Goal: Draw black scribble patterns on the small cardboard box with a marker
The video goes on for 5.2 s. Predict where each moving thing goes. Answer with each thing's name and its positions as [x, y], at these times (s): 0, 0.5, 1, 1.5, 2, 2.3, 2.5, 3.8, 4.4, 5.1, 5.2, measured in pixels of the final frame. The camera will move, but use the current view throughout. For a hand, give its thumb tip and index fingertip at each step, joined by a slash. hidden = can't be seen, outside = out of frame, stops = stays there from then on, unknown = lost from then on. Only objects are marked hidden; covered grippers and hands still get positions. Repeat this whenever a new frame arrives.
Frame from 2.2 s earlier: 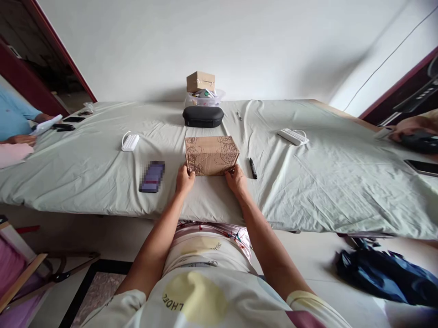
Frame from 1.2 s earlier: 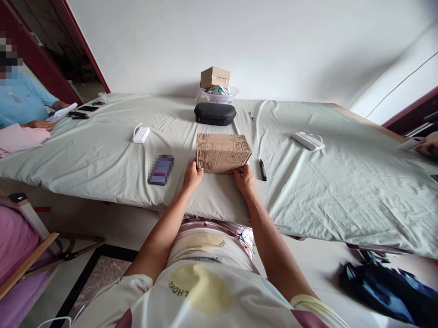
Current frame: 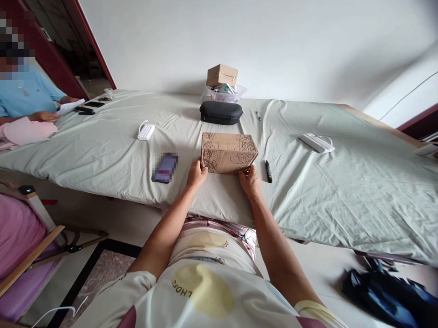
small cardboard box with black scribbles: [229, 152] [227, 153] [226, 153] [226, 154] [226, 153] [226, 151] [230, 154] [236, 147] [230, 148] [220, 147] [220, 147]
left hand: [204, 168]/[203, 162] [204, 168]/[203, 163] [203, 168]/[203, 164] [203, 168]/[203, 165] [204, 168]/[203, 164] [204, 169]/[203, 164] [204, 169]/[204, 163] [219, 178]/[220, 173] [199, 168]/[202, 158] [206, 167]/[212, 164] [202, 160]/[205, 154]

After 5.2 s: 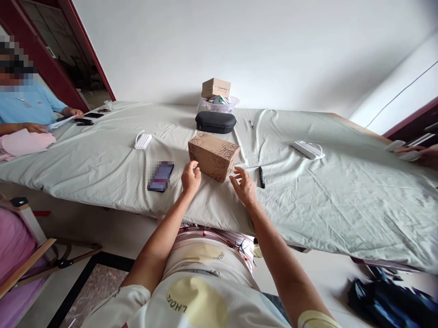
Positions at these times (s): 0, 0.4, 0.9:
small cardboard box with black scribbles: [214, 156] [216, 157] [222, 165]
left hand: [196, 168]/[199, 162] [204, 148]/[199, 141] [223, 162]/[213, 157]
right hand: [230, 176]/[232, 168] [226, 162]/[231, 152] [238, 161]/[241, 160]

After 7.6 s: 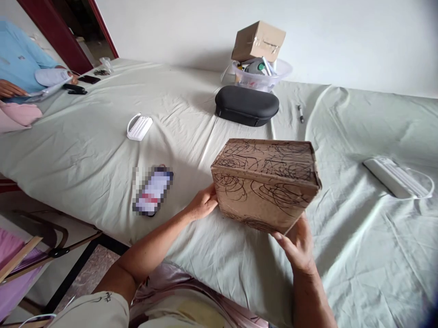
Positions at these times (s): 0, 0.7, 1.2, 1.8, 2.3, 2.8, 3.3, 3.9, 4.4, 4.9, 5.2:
small cardboard box with black scribbles: [266, 183] [259, 194] [262, 198] [265, 186] [260, 187] [264, 185] [262, 184] [248, 183] stops
left hand: [225, 193]/[227, 195] [221, 209]/[216, 168] [227, 219]/[224, 171] [226, 202]/[220, 167] [227, 205]/[216, 167] [228, 208]/[214, 171] [232, 207]/[208, 167] [221, 196]/[220, 181] [234, 209]/[244, 203] [225, 201]/[231, 196] [224, 198]/[230, 195]
right hand: [270, 227]/[284, 196] [290, 246]/[307, 212] unknown

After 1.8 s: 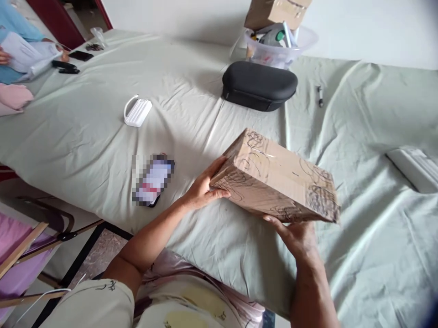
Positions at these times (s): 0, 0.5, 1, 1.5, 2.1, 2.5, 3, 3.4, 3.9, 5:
small cardboard box with black scribbles: [275, 179] [269, 178] [273, 177] [273, 176] [257, 174] [257, 172] [260, 172] [258, 172] [260, 176] [262, 177]
left hand: [231, 194]/[225, 156] [233, 198]/[221, 157] [233, 200]/[219, 161] [238, 201]/[213, 156] [226, 189]/[226, 172] [239, 202]/[251, 196] [230, 194]/[237, 189] stops
right hand: [263, 214]/[288, 189] [261, 217]/[293, 186] [264, 215]/[289, 192] [273, 216]/[306, 191] [285, 211]/[307, 192] [251, 211]/[255, 197] [286, 208]/[292, 209] [288, 208]/[293, 208] [295, 212]/[294, 211] unknown

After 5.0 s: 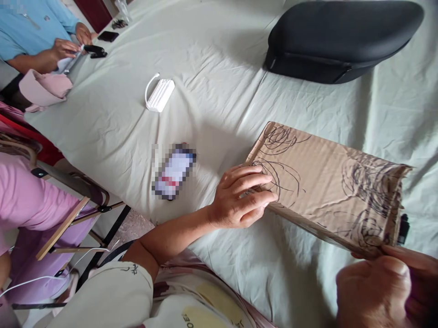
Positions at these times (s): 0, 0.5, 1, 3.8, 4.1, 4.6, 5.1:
small cardboard box with black scribbles: [327, 189] [325, 191] [313, 190] [333, 188] [338, 197] [344, 190] [324, 178]
left hand: [265, 200]/[275, 196] [266, 200]/[267, 192] [262, 198]/[270, 190] [269, 209]/[274, 202] [273, 210]/[274, 190] [278, 228]/[290, 218] [258, 194]/[262, 183]

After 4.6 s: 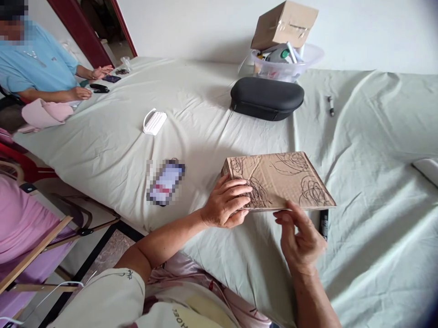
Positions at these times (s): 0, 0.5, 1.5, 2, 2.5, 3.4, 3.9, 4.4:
small cardboard box with black scribbles: [277, 182] [269, 178] [269, 178] [270, 178] [286, 186] [280, 189] [278, 184] [276, 179]
left hand: [245, 213]/[251, 204] [230, 190]/[232, 183] [237, 192]/[227, 162] [236, 191]/[227, 162] [232, 195]/[227, 166] [236, 195]/[228, 171] [240, 195]/[229, 167] [231, 193]/[224, 173]
right hand: [282, 214]/[285, 202] [281, 209]/[293, 216] [275, 212]/[284, 221] [276, 212]/[283, 217] [302, 215]/[308, 216] [312, 224]/[325, 227] [285, 213]/[299, 215] [272, 211]/[286, 222]

